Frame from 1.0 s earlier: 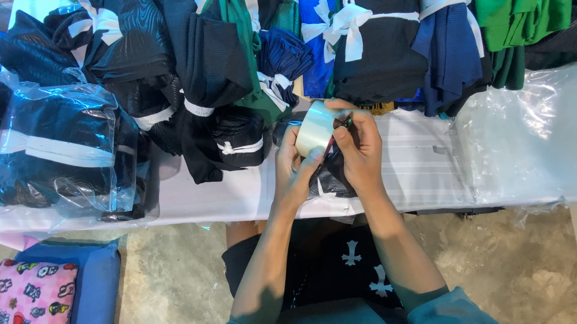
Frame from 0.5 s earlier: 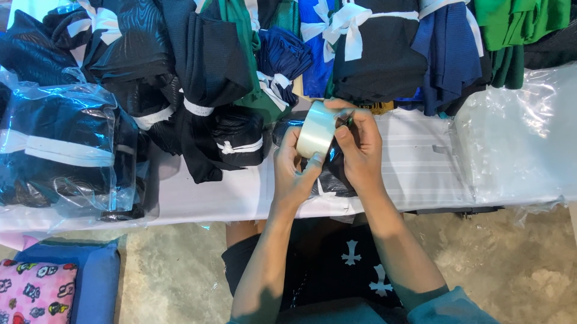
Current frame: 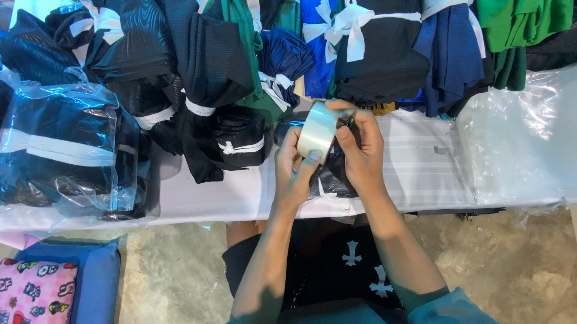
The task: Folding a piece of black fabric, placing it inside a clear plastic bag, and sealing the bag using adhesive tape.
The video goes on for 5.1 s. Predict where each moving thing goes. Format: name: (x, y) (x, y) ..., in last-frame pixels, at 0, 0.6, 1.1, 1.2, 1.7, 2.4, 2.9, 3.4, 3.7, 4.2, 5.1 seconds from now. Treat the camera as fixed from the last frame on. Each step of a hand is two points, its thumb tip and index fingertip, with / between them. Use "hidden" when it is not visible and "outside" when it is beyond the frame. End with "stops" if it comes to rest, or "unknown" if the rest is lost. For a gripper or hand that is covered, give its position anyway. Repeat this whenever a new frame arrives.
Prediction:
roll of clear adhesive tape: (317, 131) (318, 132) (318, 131) (318, 132) (318, 132) (318, 132) (320, 133) (320, 133) (318, 133) (294, 122) (292, 128)
left hand: (320, 152)/(319, 141) (319, 154)/(319, 141) (318, 150)/(318, 143) (318, 151)/(317, 144) (313, 154)/(316, 143) (314, 150)/(316, 142) (316, 158)/(323, 141) (319, 151)/(323, 141) (315, 156)/(320, 139) (297, 144)/(291, 125) (310, 143)/(318, 127)
right hand: (338, 124)/(336, 121) (337, 124)/(334, 119) (337, 125)/(333, 119) (337, 125)/(334, 119) (338, 126)/(334, 120) (338, 123)/(333, 117) (340, 122)/(335, 119) (339, 121)/(335, 118) (340, 122)/(336, 117) (362, 128)/(364, 127) (327, 129)/(324, 123)

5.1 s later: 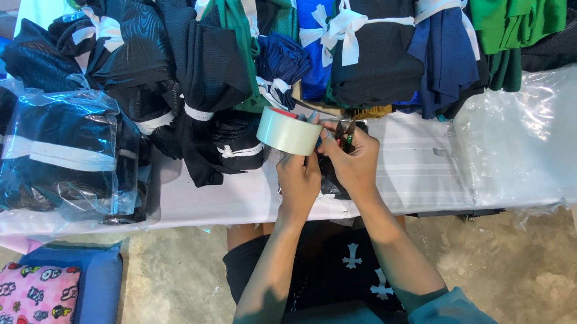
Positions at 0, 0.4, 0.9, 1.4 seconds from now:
left hand: (308, 146)/(315, 130) (309, 136)/(319, 116) (313, 140)/(320, 117) (302, 138)/(315, 134)
right hand: (324, 131)/(321, 126) (329, 131)/(324, 137) stops

